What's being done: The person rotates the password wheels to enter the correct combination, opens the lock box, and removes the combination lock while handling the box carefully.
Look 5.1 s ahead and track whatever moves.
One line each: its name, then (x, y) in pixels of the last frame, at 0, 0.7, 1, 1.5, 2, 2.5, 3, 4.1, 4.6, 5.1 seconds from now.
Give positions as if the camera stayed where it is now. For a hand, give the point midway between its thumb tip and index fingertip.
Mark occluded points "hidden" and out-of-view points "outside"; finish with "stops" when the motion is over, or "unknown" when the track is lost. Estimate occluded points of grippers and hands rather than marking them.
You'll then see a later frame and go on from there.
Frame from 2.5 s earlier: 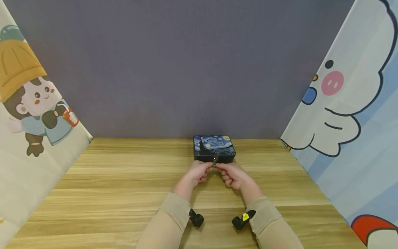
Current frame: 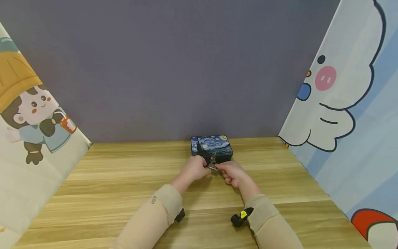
left hand: (207, 172) (209, 172) (209, 172) (210, 173) (209, 172) (209, 173) (209, 174) (212, 165) stops

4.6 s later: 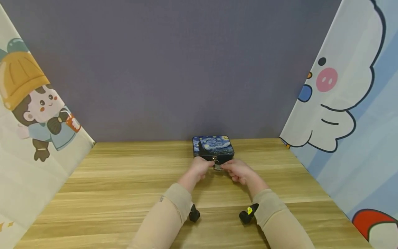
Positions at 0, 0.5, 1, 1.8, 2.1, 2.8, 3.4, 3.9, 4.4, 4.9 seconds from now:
small metal combination padlock: (217, 166) (216, 166) (217, 167) (217, 166) (216, 166) (214, 166) (210, 161) (208, 160) (206, 168) (207, 178)
left hand: (215, 166) (214, 166) (215, 166) (212, 166) (212, 165) (211, 166) (209, 163) (206, 162) (204, 171) (205, 180)
right hand: (223, 169) (222, 169) (224, 170) (223, 170) (223, 169) (221, 168) (215, 163) (214, 161) (213, 170) (214, 180)

